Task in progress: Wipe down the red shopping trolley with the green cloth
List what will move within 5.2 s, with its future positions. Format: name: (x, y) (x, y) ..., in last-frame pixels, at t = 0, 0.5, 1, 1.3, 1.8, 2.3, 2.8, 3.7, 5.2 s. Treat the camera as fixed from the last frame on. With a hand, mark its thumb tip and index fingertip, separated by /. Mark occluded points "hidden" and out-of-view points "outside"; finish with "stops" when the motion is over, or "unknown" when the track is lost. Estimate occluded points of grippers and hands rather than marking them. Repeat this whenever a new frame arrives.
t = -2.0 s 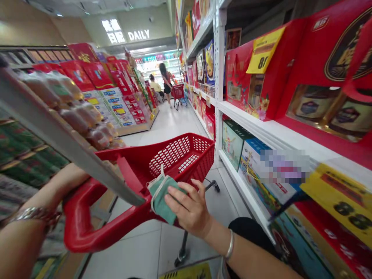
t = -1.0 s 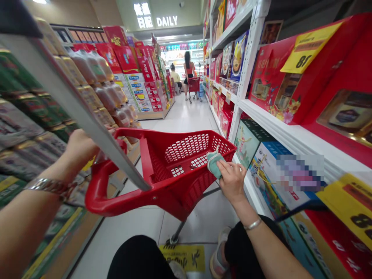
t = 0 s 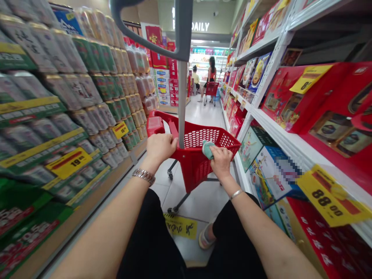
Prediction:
red shopping trolley: (193, 153) (186, 162) (183, 162) (182, 166) (176, 166) (170, 165) (174, 167) (175, 167) (178, 164)
green cloth: (208, 150) (218, 157) (234, 157) (175, 156) (193, 164) (230, 163) (164, 162) (182, 172) (158, 185)
left hand: (176, 139)/(170, 145) (157, 142)/(153, 148) (146, 144)/(141, 153) (143, 144)/(136, 154) (127, 148)/(123, 154) (122, 150)/(116, 158) (124, 168)/(123, 177) (134, 173)/(127, 180) (134, 158)/(128, 166)
right hand: (214, 156)/(208, 148) (225, 163)/(218, 157) (239, 163)/(233, 156) (182, 163)/(175, 154) (197, 169)/(192, 165) (236, 171)/(229, 165) (172, 169)/(166, 158) (188, 179)/(180, 170) (160, 192)/(153, 191)

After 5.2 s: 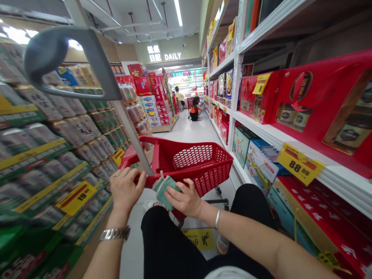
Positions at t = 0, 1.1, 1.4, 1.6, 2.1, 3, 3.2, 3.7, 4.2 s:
green cloth: (167, 191) (222, 174) (225, 172) (197, 191) (186, 200) (222, 173) (193, 175) (200, 166) (230, 161)
right hand: (170, 197)/(164, 197) (226, 175)/(221, 175) (231, 175)/(224, 172) (206, 194)/(198, 193) (189, 203)/(186, 203) (230, 177)/(222, 173) (202, 179)/(193, 175) (208, 171)/(200, 166) (236, 164)/(230, 159)

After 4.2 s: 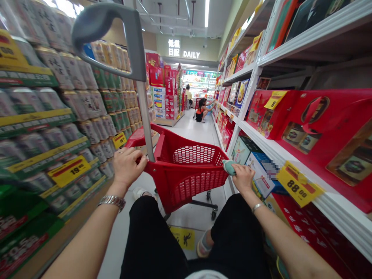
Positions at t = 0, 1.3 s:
green cloth: (229, 167) (220, 165)
right hand: (235, 171)/(230, 165) (225, 170)/(219, 163)

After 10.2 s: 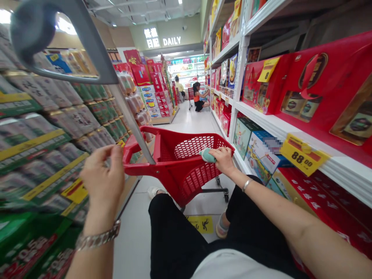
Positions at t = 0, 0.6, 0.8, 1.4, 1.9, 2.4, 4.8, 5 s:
red shopping trolley: (179, 163) (182, 162) (180, 161) (179, 156) (184, 144) (189, 138) hidden (185, 138)
green cloth: (209, 155) (178, 160) (199, 157) (196, 152) (194, 143) (198, 144) (203, 150) (209, 147)
left hand: (126, 150)/(127, 151) (155, 156)/(149, 166) (155, 156)/(149, 166) (154, 154)/(148, 163) (164, 143)/(160, 150) (168, 135)/(163, 141) unknown
right hand: (216, 158)/(206, 154) (186, 164)/(177, 159) (209, 160)/(199, 156) (205, 158)/(196, 151) (200, 146)/(194, 144) (203, 147)/(199, 144) (205, 151)/(202, 150) (213, 149)/(208, 148)

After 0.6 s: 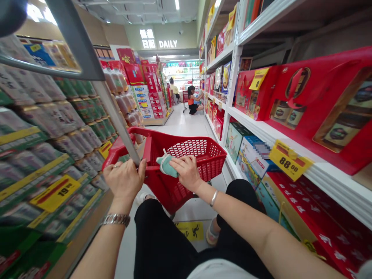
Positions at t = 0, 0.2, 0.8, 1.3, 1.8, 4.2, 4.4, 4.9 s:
red shopping trolley: (173, 166) (171, 166) (170, 160) (176, 148) (181, 141) hidden (178, 141) (174, 141)
green cloth: (169, 164) (191, 161) (188, 156) (187, 147) (190, 147) (195, 153) (202, 151) (190, 154)
left hand: (144, 160)/(137, 170) (144, 159)/(137, 171) (143, 158)/(136, 167) (155, 145)/(150, 153) (160, 137)/(154, 144) unknown
right hand: (177, 168)/(168, 163) (201, 164)/(191, 160) (197, 162)/(188, 155) (193, 149)/(186, 147) (196, 150)/(191, 148) (198, 155)/(194, 154) (206, 153)/(201, 152) (194, 158)/(190, 156)

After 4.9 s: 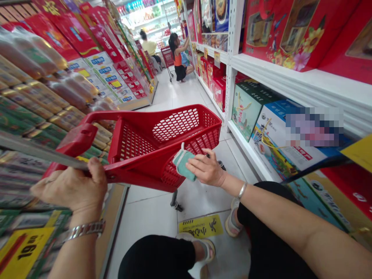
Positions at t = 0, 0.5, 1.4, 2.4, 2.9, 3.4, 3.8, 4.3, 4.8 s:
red shopping trolley: (151, 153) (154, 153) (140, 161) (81, 227) (39, 266) (71, 241) (71, 239) (53, 264) outside
green cloth: (185, 164) (169, 170) (166, 168) (119, 231) (98, 231) (83, 244) (146, 174) (95, 222) (102, 218)
left hand: (96, 162)/(80, 177) (95, 168)/(82, 186) (73, 183)/(58, 206) outside unknown
right hand: (194, 168)/(186, 168) (175, 170)/(170, 172) (182, 169)/(172, 166) (126, 229)/(118, 235) (121, 226)/(97, 233) (99, 239)/(76, 248) (158, 175)/(143, 174) (116, 217)/(92, 218) (120, 213)/(99, 220)

